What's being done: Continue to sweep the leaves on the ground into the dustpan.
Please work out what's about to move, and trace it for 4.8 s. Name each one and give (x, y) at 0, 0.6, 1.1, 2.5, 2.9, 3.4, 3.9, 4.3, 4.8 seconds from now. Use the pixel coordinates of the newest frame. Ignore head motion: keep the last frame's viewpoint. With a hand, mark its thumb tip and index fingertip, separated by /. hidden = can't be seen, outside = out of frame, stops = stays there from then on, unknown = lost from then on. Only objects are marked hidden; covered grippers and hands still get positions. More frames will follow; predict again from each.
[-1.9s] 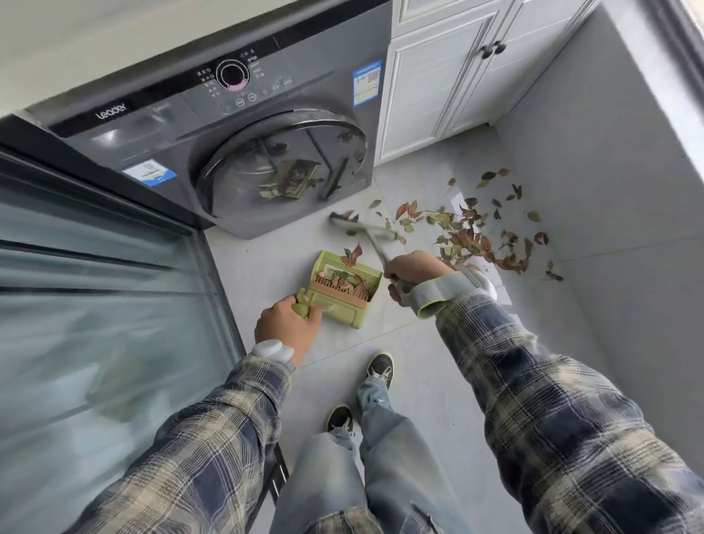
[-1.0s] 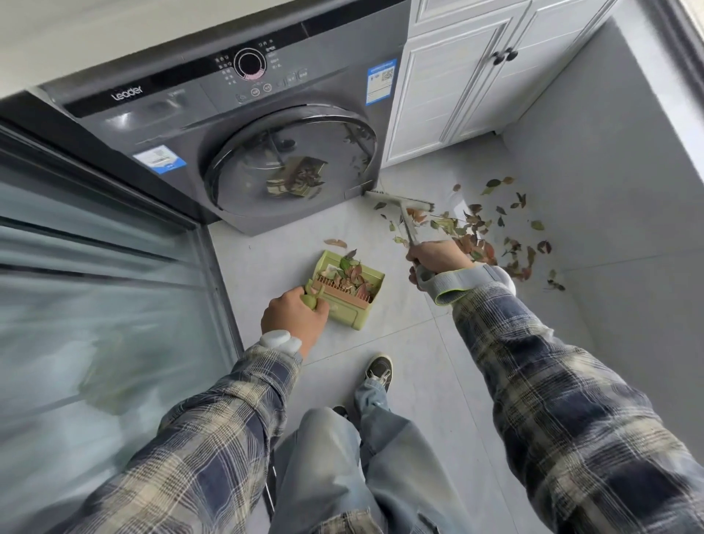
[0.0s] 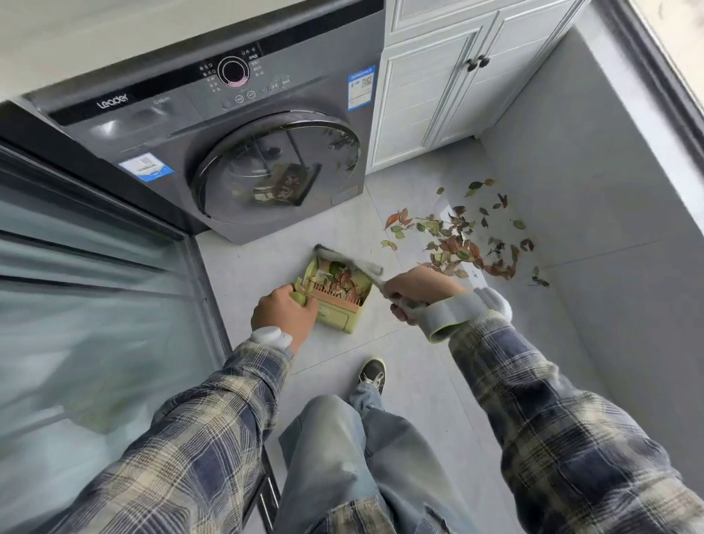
green long-handled dustpan: (334, 297) (339, 300) (351, 312) (370, 228) (378, 216) (381, 213) (382, 213) (384, 211) (385, 208)
grey broom: (363, 271) (381, 250) (388, 311) (453, 199) (445, 180) (414, 195) (439, 185) (460, 178) (428, 186)
left hand: (310, 299)/(299, 313) (309, 298)/(297, 317) (309, 305)/(299, 327) (340, 211)/(322, 220) (362, 198)/(346, 206) (367, 191)/(351, 198) stops
right hand: (393, 297)/(396, 299) (387, 302)/(390, 304) (420, 334)/(427, 330) (434, 250)/(438, 247) (434, 216)/(434, 219) (415, 231)/(419, 232) (444, 215)/(444, 218) (431, 216)/(432, 216) (433, 219)/(435, 220)

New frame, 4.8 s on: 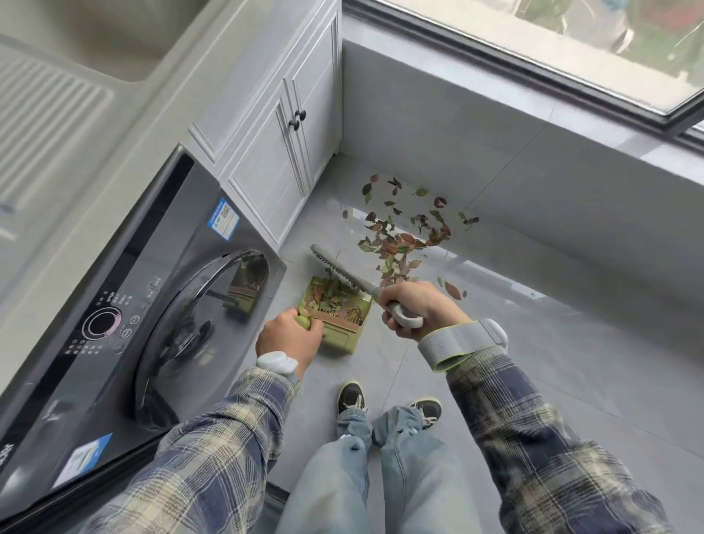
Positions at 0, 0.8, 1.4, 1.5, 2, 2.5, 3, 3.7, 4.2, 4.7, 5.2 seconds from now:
green long-handled dustpan: (334, 317) (336, 318) (338, 318) (338, 319) (335, 319) (331, 316) (336, 321) (336, 321) (334, 336) (343, 349) (372, 371)
grey broom: (357, 282) (367, 257) (374, 243) (374, 246) (354, 286) (341, 246) (363, 280) (360, 282) (353, 326) (402, 329) (444, 334)
left hand: (313, 318)/(304, 334) (312, 315)/(303, 331) (313, 320)/(304, 336) (313, 321)/(304, 335) (310, 320)/(302, 334) (310, 319)/(303, 330) (314, 318)/(306, 333) (314, 318)/(306, 333) (313, 330)/(304, 347) (312, 349)/(305, 369) (339, 370)/(331, 386)
right hand: (384, 306)/(385, 304) (375, 295)/(379, 300) (384, 288)/(384, 292) (381, 293)/(380, 296) (384, 302)/(386, 304) (355, 291)/(351, 286) (394, 305)/(398, 302) (385, 322)/(387, 323) (397, 347)/(406, 345) (471, 368)/(471, 367) (477, 390)/(476, 380)

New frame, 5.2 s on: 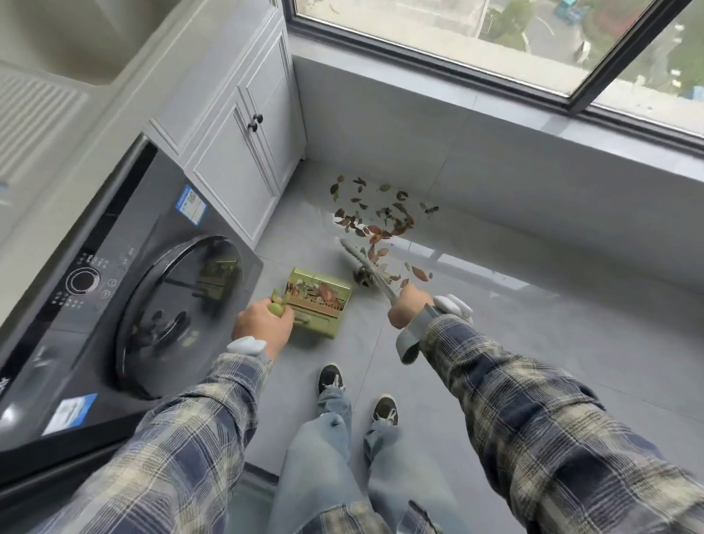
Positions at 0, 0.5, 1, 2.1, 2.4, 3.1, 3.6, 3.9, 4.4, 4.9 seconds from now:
green long-handled dustpan: (315, 306) (328, 349) (320, 374) (323, 361) (322, 360) (325, 362) (327, 367) (327, 368) (352, 366) (395, 347)
grey broom: (372, 270) (370, 306) (363, 288) (336, 332) (339, 327) (345, 341) (353, 321) (346, 343) (385, 331) (452, 297)
left hand: (285, 306)/(280, 320) (292, 359)/(287, 379) (290, 386)/(286, 406) (301, 364)/(296, 379) (300, 360)/(296, 379) (303, 363)/(298, 378) (303, 367)/(298, 377) (306, 377)/(303, 380) (319, 374)/(316, 395) (359, 344)/(352, 355)
right hand: (401, 312)/(402, 306) (398, 353)/(404, 346) (397, 331)/(399, 328) (385, 345)/(388, 342) (397, 331)/(399, 329) (402, 354)/(402, 350) (403, 342)/(400, 342) (390, 375)/(392, 375) (447, 360)/(440, 353) (500, 352)/(494, 342)

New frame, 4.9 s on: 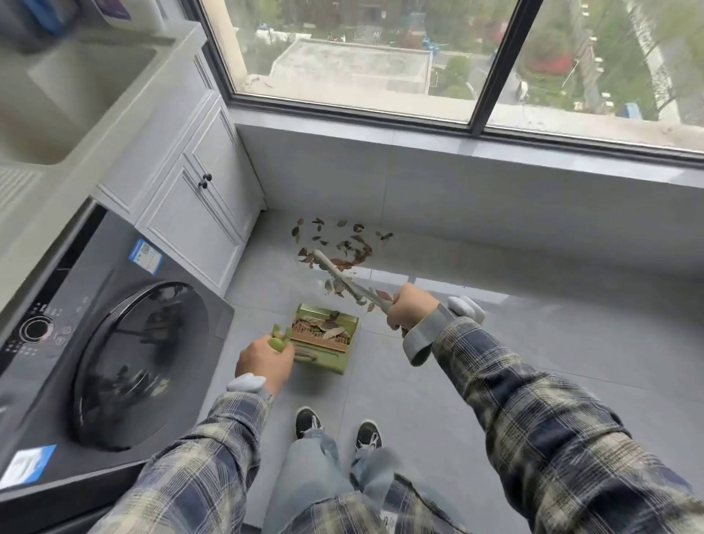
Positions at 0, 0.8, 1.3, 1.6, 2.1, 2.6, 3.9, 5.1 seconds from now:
green long-handled dustpan: (321, 341) (320, 285) (313, 271) (310, 266) (304, 260) stops
grey broom: (352, 284) (376, 239) (340, 231) (330, 221) (320, 212) (311, 217) (322, 219) (322, 213)
left hand: (287, 342)/(283, 354) (300, 287)/(294, 294) (295, 279)/(293, 283) (289, 275)/(286, 287) (293, 268)/(288, 274) (291, 260)/(288, 266) stops
right hand: (398, 324)/(395, 317) (389, 279)/(391, 283) (359, 270)/(359, 271) (355, 258)/(356, 262) (351, 236)/(353, 240) (351, 237)/(349, 242) (354, 236)/(353, 236) (335, 241)/(339, 243)

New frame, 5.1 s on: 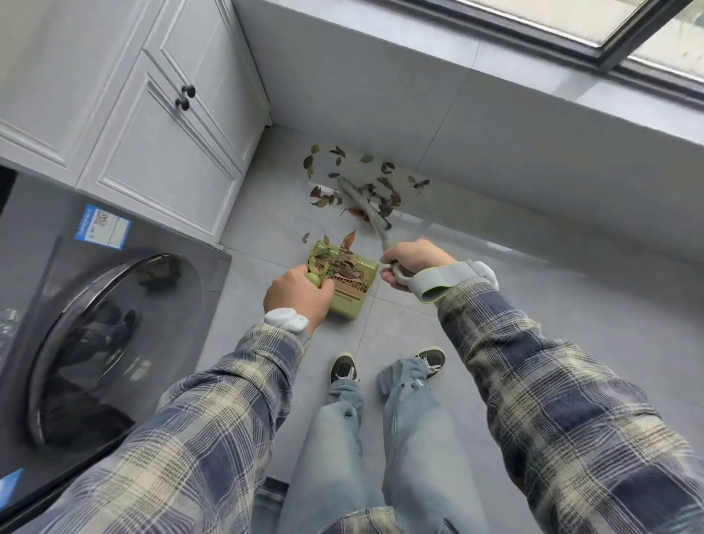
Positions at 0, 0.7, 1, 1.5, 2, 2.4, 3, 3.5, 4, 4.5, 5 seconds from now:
green long-handled dustpan: (342, 283) (347, 281) (345, 280) (344, 283) (346, 287) (345, 288) (344, 307) (333, 321) (307, 327) (310, 316) (315, 314)
grey broom: (371, 214) (378, 235) (384, 200) (389, 205) (378, 228) (378, 234) (363, 289) (362, 291) (330, 265) (322, 249) (335, 273)
left hand: (323, 280)/(315, 289) (326, 282)/(317, 292) (323, 281)/(313, 292) (325, 278)/(314, 292) (326, 279)/(315, 293) (323, 283)/(314, 296) (324, 300)/(316, 312) (308, 325)/(300, 346) (280, 326)/(276, 348) (285, 307)/(278, 327) (287, 309)/(280, 325)
right hand: (385, 264)/(390, 266) (415, 243)/(414, 246) (410, 231)/(410, 231) (398, 252)/(399, 249) (416, 247)/(416, 254) (385, 291)/(383, 288) (386, 324)/(394, 323) (404, 322)/(410, 324) (364, 318)/(362, 319) (343, 287)/(346, 288) (372, 286)/(375, 286)

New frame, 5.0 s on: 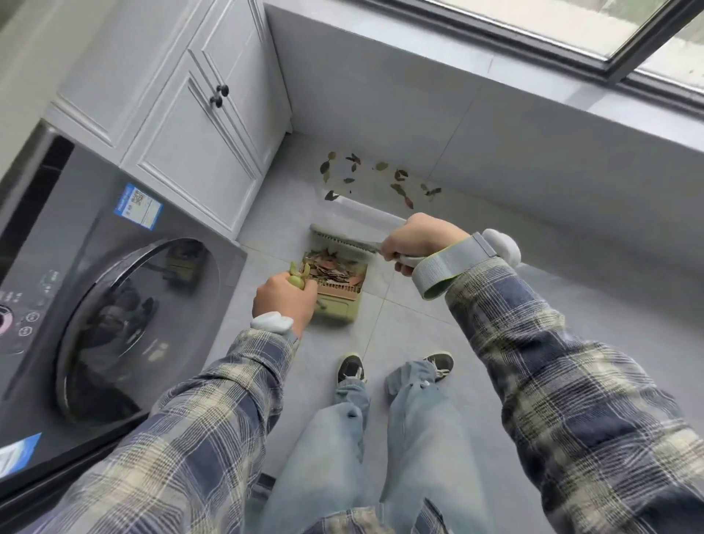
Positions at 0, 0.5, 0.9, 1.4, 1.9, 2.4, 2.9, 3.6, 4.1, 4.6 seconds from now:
green long-handled dustpan: (334, 288) (329, 293) (324, 304) (323, 278) (324, 209) (330, 146) (322, 135) (319, 137) (315, 138) (319, 144)
grey broom: (357, 243) (346, 273) (343, 289) (349, 232) (359, 127) (362, 81) (346, 71) (336, 66) (331, 85) (333, 110)
left hand: (308, 282)/(301, 297) (305, 284)/(298, 300) (295, 299)/(291, 321) (290, 258)/(282, 283) (290, 196)/(281, 213) (300, 142)/(295, 161) (297, 142)/(290, 157) (296, 138)/(290, 152) (295, 137)/(291, 152) (298, 146)/(293, 159)
right hand: (392, 256)/(394, 258) (388, 309)/(389, 310) (409, 308)/(416, 309) (419, 252)/(427, 252) (387, 163)/(396, 167) (374, 114)/(380, 122) (360, 109)/(364, 117) (368, 90)/(371, 95) (360, 127)/(363, 125) (374, 126)/(379, 126)

